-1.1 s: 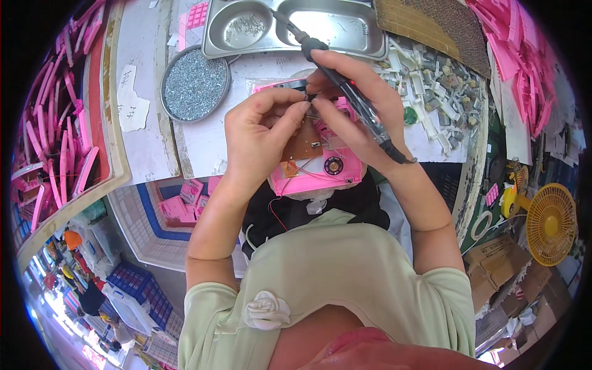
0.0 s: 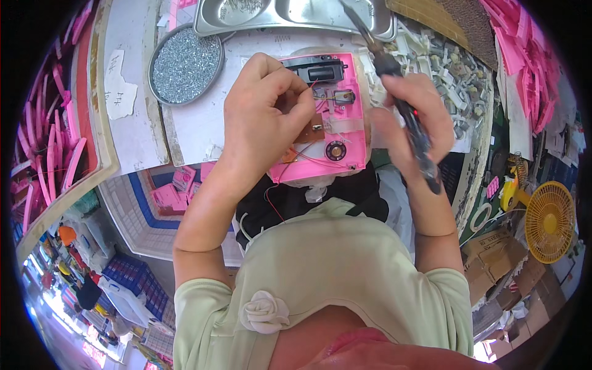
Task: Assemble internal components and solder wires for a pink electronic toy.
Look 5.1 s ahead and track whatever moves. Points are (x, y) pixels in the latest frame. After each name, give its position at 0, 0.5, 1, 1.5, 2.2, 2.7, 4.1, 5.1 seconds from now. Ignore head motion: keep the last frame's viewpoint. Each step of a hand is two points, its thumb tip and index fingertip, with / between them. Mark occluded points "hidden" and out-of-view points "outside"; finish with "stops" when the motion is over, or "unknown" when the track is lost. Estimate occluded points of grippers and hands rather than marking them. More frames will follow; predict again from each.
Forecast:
black soldering iron: (398, 92) (388, 132) (379, 133) (383, 134) (379, 128) (385, 128) (375, 107) (408, 173)
left hand: (303, 93)/(298, 91) (299, 95)/(295, 94) (300, 94)/(295, 95) (300, 94)/(293, 95) (300, 93)/(294, 94) (299, 93)/(295, 95) (327, 123)/(325, 116) (320, 140)/(326, 132)
right hand: (364, 112)/(382, 78) (380, 142)/(390, 124) (372, 140)/(377, 126) (378, 137)/(376, 130) (377, 130)/(370, 121) (378, 135)/(380, 120) (353, 122)/(362, 90) (394, 174)/(393, 160)

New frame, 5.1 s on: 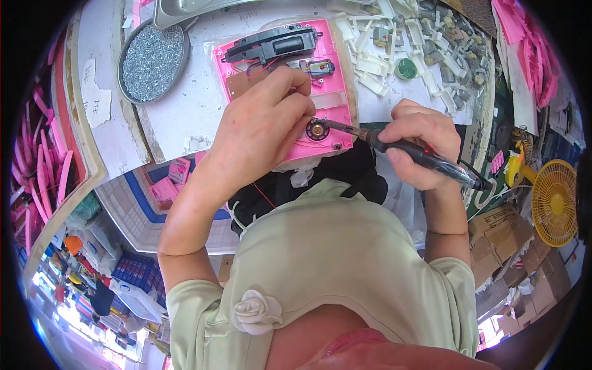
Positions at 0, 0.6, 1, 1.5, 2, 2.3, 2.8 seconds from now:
black soldering iron: (403, 150) (406, 146) (415, 148) (407, 149) (404, 148) (401, 148) (398, 146)
left hand: (301, 119)/(306, 110) (301, 122)/(306, 110) (301, 124)/(305, 114) (305, 126)/(304, 117) (305, 131)/(304, 117) (300, 127)/(309, 113) (304, 130)/(305, 116)
right hand: (388, 152)/(385, 136) (392, 151)/(390, 135) (402, 153)/(402, 135) (392, 153)/(390, 136) (391, 154)/(389, 135) (389, 153)/(386, 137) (383, 151)/(381, 135)

